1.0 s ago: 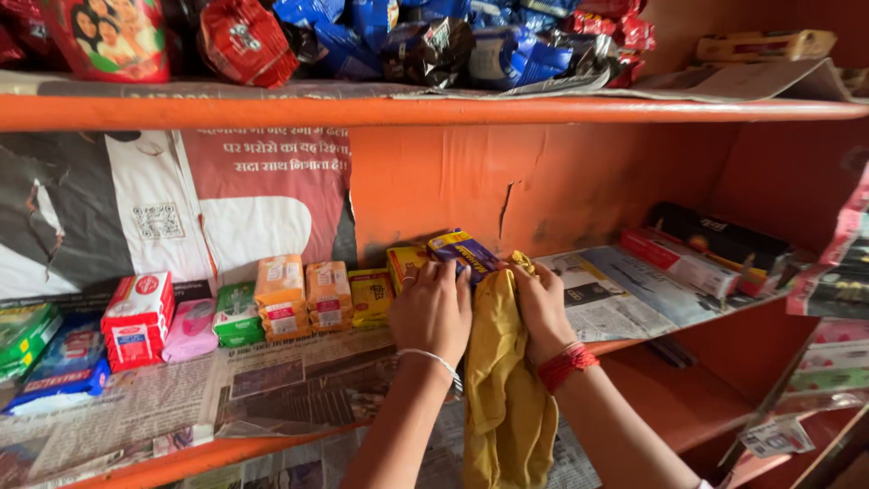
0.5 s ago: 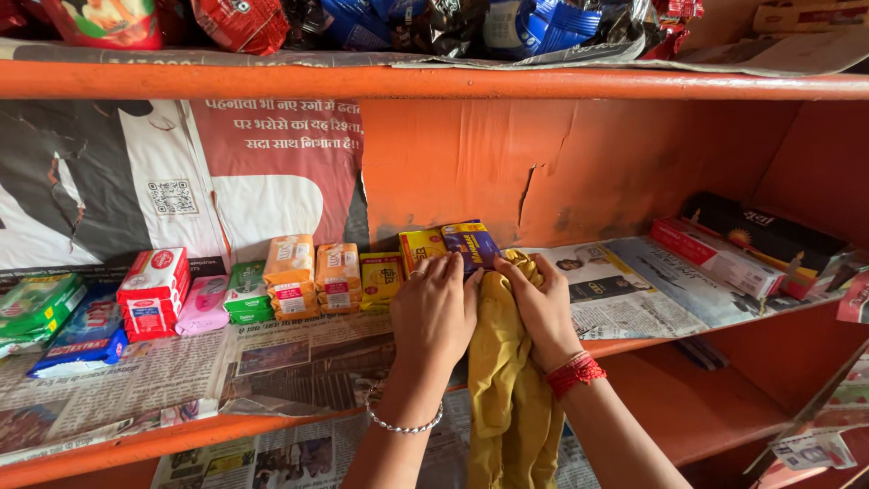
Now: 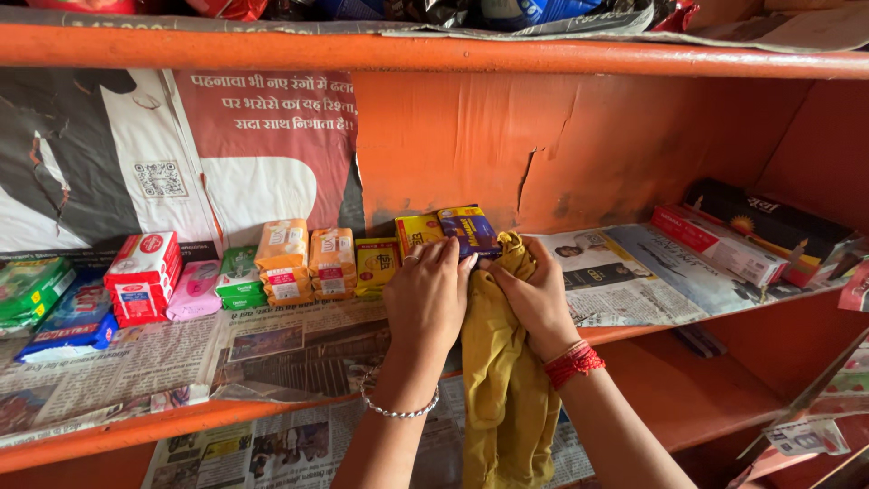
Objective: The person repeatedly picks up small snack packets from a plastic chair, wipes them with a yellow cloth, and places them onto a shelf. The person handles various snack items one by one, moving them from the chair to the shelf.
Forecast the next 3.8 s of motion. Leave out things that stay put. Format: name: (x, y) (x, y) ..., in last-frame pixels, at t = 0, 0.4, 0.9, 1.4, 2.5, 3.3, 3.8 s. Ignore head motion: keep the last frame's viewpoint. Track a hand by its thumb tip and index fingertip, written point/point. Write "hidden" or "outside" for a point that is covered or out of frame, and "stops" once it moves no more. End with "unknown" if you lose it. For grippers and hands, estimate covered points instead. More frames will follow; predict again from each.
yellow cloth: (505, 356) (507, 360) (504, 364) (503, 371) outside hidden hidden
left hand: (470, 259)/(451, 247) (469, 264)/(452, 245) (461, 267)/(452, 245) (451, 276)/(449, 251) outside unknown
right hand: (485, 261)/(493, 242) (487, 262)/(496, 241) (487, 264)/(497, 241) (484, 271)/(506, 243) outside unknown

